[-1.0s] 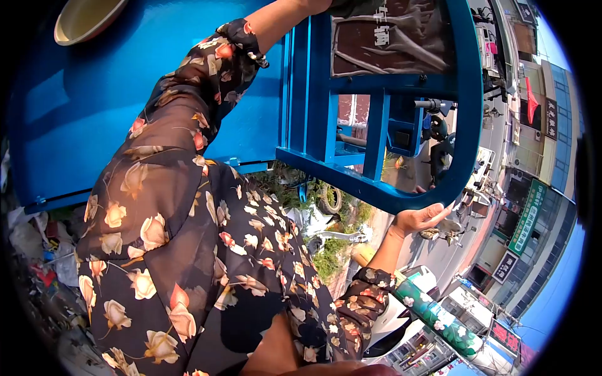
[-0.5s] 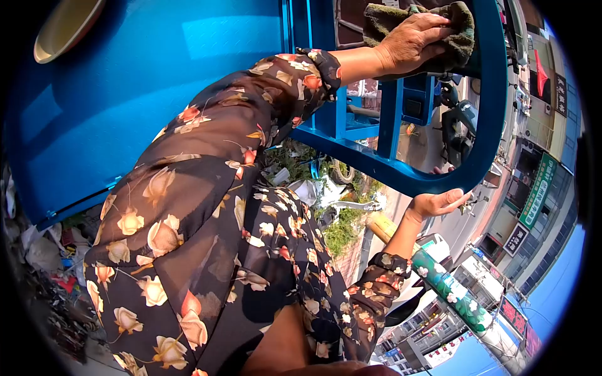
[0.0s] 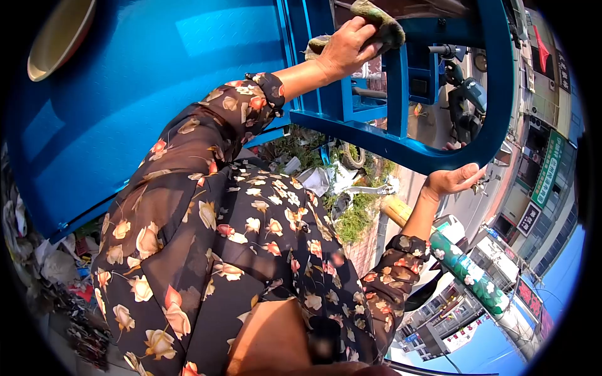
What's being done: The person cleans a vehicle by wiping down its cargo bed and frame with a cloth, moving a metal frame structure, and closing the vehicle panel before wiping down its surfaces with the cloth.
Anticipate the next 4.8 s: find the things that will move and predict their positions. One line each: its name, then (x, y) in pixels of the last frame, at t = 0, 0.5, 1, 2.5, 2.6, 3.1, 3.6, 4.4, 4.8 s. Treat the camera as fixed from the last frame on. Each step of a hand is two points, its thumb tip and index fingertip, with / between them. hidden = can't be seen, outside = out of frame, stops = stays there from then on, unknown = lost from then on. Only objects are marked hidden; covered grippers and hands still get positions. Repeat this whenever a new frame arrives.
olive-green cleaning cloth: (373, 28) (410, 133) (399, 111) (310, 139) (305, 140) (318, 50) (336, 115) (170, 185) (134, 181)
left hand: (377, 46)/(375, 33) (408, 137)/(410, 131) (389, 120)/(399, 107) (315, 140)/(316, 134) (305, 138)/(304, 132) (343, 67)/(351, 59) (319, 122)/(330, 117) (155, 178)/(157, 169) (115, 183)/(117, 174)
right hand: (477, 167)/(481, 150) (477, 164)/(480, 149) (477, 163)/(480, 148) (475, 165)/(467, 156) (475, 164)/(468, 156) (477, 161)/(481, 149) (475, 161)/(483, 155) (486, 134)/(486, 129) (468, 126)/(488, 139)

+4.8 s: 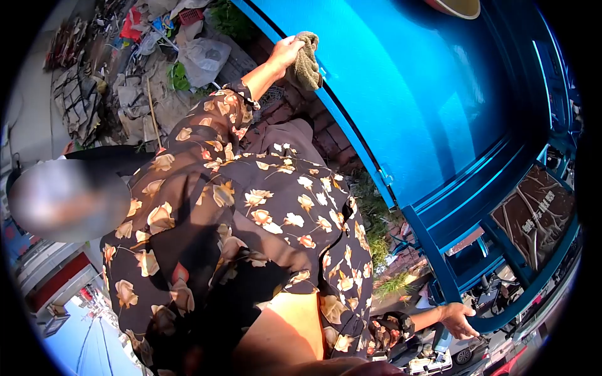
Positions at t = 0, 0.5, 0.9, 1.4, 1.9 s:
olive-green cleaning cloth: (307, 62) (355, 113) (367, 124) (351, 68) (294, 27)
left hand: (303, 41)/(309, 42) (352, 89)/(358, 90) (306, 86)/(313, 89) (301, 82)/(305, 83) (302, 35)/(292, 30)
right hand: (478, 311)/(478, 330) (363, 133)/(377, 118) (384, 121)/(374, 114) (355, 74)/(357, 62) (369, 60)/(382, 44)

